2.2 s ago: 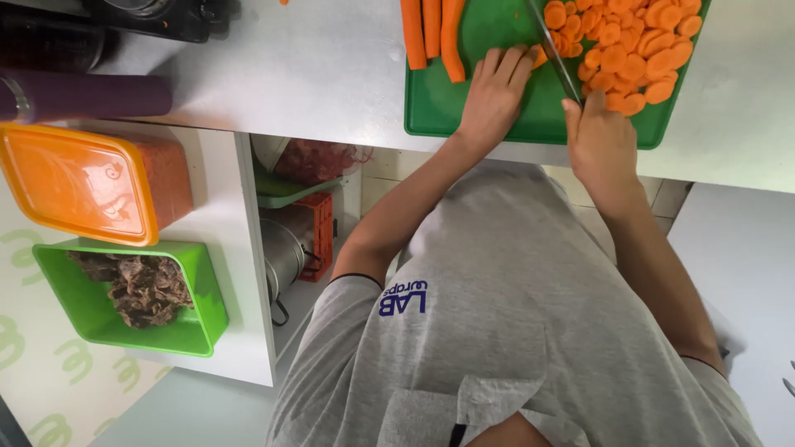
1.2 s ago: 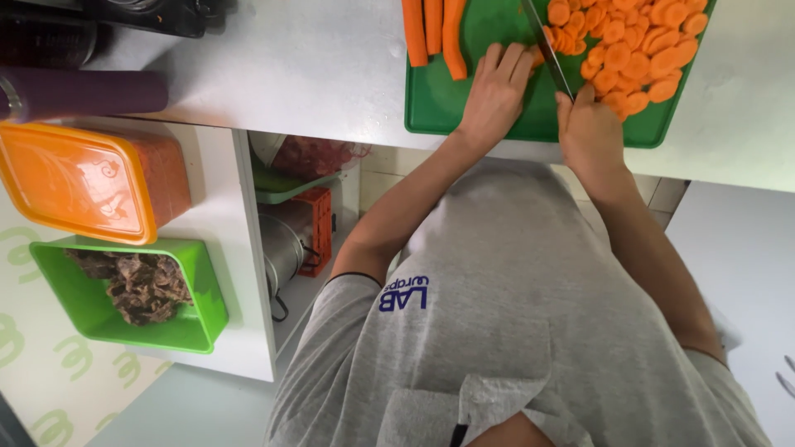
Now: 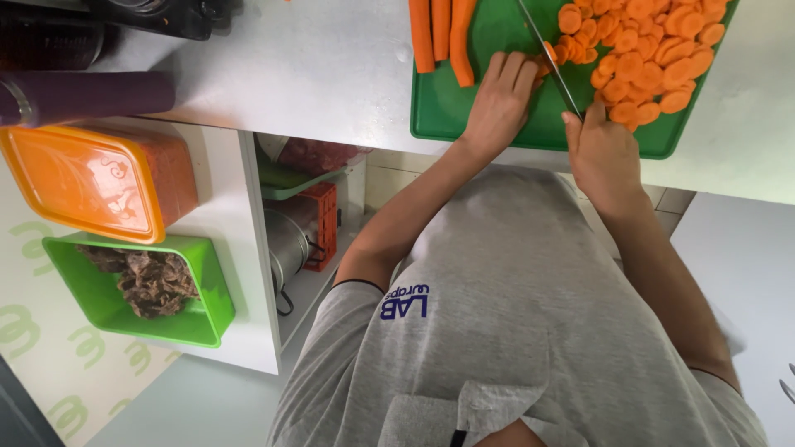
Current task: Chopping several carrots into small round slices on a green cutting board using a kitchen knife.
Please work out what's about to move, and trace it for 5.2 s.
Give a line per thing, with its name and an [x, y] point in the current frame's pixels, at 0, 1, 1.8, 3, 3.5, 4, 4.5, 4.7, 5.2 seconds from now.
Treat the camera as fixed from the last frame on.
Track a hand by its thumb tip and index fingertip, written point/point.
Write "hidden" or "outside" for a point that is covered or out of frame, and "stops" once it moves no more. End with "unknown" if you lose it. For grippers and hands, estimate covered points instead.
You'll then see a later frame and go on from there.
kitchen knife with black handle: [558, 76] [561, 78] [558, 79] [559, 71] [551, 79] [550, 83] [571, 58] [580, 48] [565, 46]
left hand: [533, 81]/[538, 68] [541, 79]/[537, 65] [543, 80]/[538, 67] [526, 92]/[535, 74] [529, 95]/[539, 73] [528, 94]/[535, 76] [533, 93]/[535, 73] [523, 95]/[539, 64] [525, 83]/[539, 57]
right hand: [566, 116]/[587, 124] [566, 121]/[592, 124] [564, 122]/[590, 124] [566, 114]/[585, 120] [554, 111]/[576, 120] [553, 122]/[580, 127] [574, 89]/[597, 96] [579, 76]/[599, 90] [569, 82]/[584, 95]

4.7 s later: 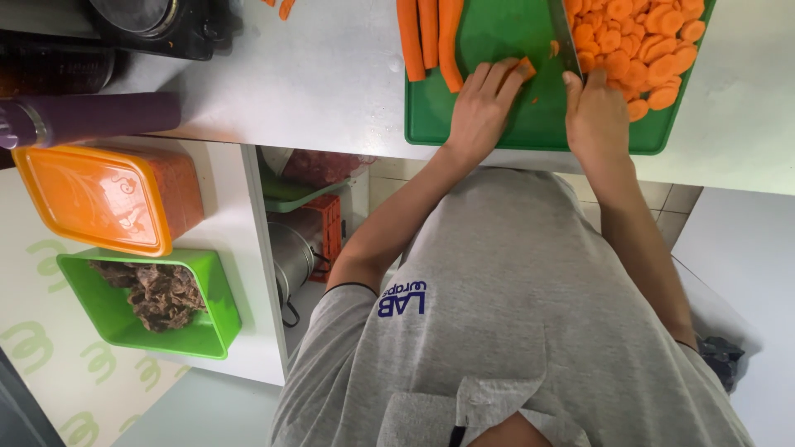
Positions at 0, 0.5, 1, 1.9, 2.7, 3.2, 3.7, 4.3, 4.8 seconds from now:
kitchen knife with black handle: [566, 47] [552, 46] [561, 69] [562, 69] [552, 60] [556, 66] [562, 51] [561, 60] [560, 53]
short carrot piece: [524, 70] [523, 62] [516, 68] [541, 46] [536, 41] [539, 45] [538, 47] [540, 54] [541, 55]
left hand: [512, 95]/[526, 64] [513, 83]/[525, 57] [512, 86]/[519, 62] [527, 74]/[542, 43] [527, 74]/[538, 49] [532, 74]/[538, 52] [534, 68]/[537, 50] [541, 70]/[538, 58] [542, 70]/[537, 56]
right hand: [567, 75]/[588, 88] [557, 80]/[574, 93] [560, 110]/[577, 118] [565, 110]/[582, 114] [551, 100]/[574, 105] [554, 100]/[579, 104] [560, 88]/[589, 82] [558, 96]/[582, 104] [561, 84]/[574, 97]

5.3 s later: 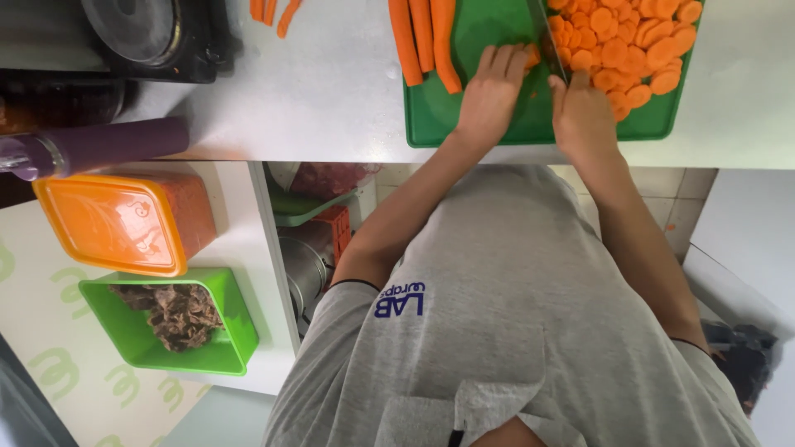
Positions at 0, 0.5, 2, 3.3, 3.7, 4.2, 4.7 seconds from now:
kitchen knife with black handle: [548, 47] [541, 57] [535, 73] [532, 77] [536, 73] [541, 63] [533, 79]
short carrot piece: [529, 56] [527, 60] [521, 65] stops
left hand: [517, 78]/[528, 45] [522, 74]/[523, 59] [523, 73]/[517, 62] stops
right hand: [552, 80]/[571, 85] [540, 83]/[566, 87] [539, 111]/[567, 114] [539, 109]/[566, 114] [543, 107]/[571, 111] [546, 93]/[567, 102] [539, 114]/[569, 116]

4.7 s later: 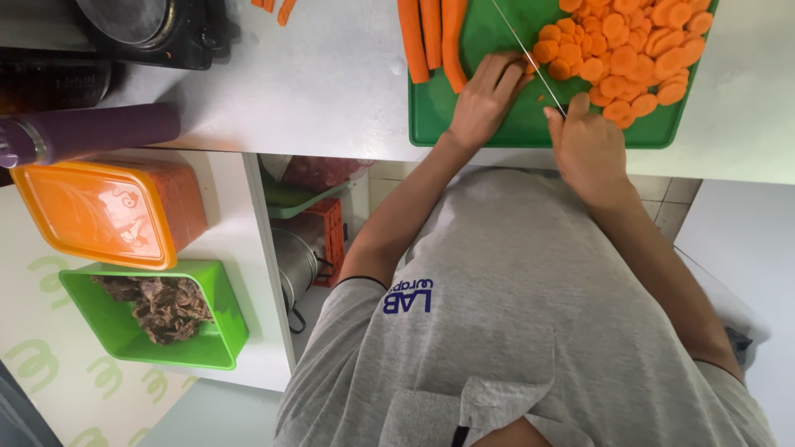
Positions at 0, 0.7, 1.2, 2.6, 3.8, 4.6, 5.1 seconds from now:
kitchen knife with black handle: [540, 78] [550, 66] [536, 78] [540, 68] [603, 30] [691, 49] [696, 44]
pile of round carrot slices: [627, 46] [627, 46] [627, 46] [627, 46] [654, 24] [647, 26] [633, 19]
left hand: [529, 76]/[524, 65] [529, 76]/[524, 63] [523, 84]/[528, 67] [526, 82]/[526, 68] [545, 15]/outside outside outside
right hand: [545, 114]/[575, 117] [555, 104]/[579, 111] [543, 113]/[572, 116] [548, 105]/[569, 113] [607, 60]/[593, 99] [687, 97]/[662, 130] [692, 91]/[670, 126]

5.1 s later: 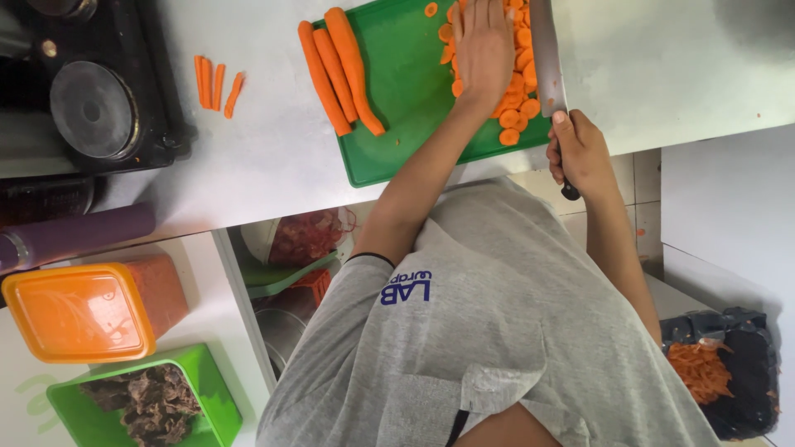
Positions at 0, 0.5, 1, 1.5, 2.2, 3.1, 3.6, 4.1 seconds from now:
kitchen knife with black handle: [549, 75] [534, 94] [454, 133] [462, 135] [447, 140] [445, 133] [439, 124] [446, 127]
long curved peeled carrot: [354, 72] [354, 72] [354, 72] [321, 99] [367, 156] [377, 153] stops
pile of round carrot slices: [507, 65] [483, 87] stops
left hand: [511, 14]/outside [451, 15]/[440, 9] [312, 81]/[298, 73] [328, 75]/[322, 68] [413, 148]/[397, 119] [428, 133]/[413, 117] stops
right hand: [558, 109]/[556, 138] [544, 127]/[548, 151] [473, 163]/[483, 179] [476, 171]/[487, 184] [459, 177]/[470, 184] [460, 165]/[482, 170] [454, 150]/[480, 157] [459, 159]/[482, 156]

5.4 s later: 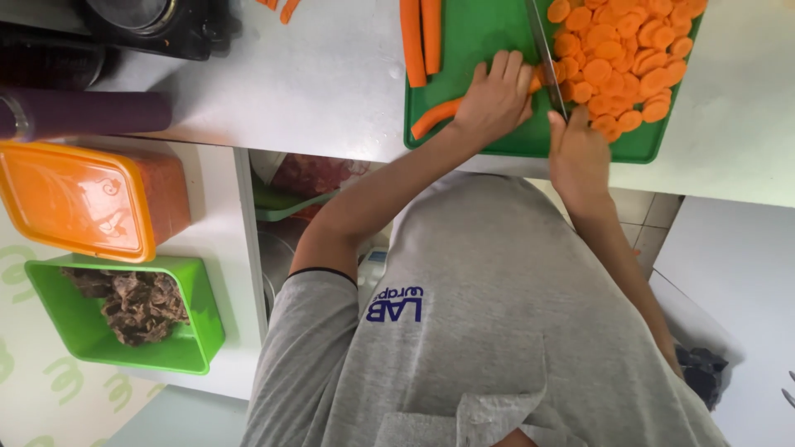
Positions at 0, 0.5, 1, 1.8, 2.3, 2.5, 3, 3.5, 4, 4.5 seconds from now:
kitchen knife with black handle: [551, 77] [536, 74] [539, 67] [540, 81] [550, 83] [540, 95] [538, 89] [540, 101] [535, 100] [530, 76]
left hand: [526, 94]/[520, 68] [524, 100]/[517, 75] [522, 92]/[516, 64] [527, 90]/[513, 67] [522, 97]/[514, 71] [523, 97]/[514, 74] [520, 102]/[513, 76] [527, 102]/[512, 74] [522, 99]/[509, 79] [516, 101]/[511, 81]
right hand: [552, 115]/[570, 121] [539, 107]/[560, 115] [545, 106]/[561, 113] [546, 119]/[570, 123] [553, 121]/[575, 125] [544, 137]/[572, 140] [543, 130]/[568, 134] [546, 141]/[573, 144] [539, 142]/[571, 143] [533, 111]/[555, 115]

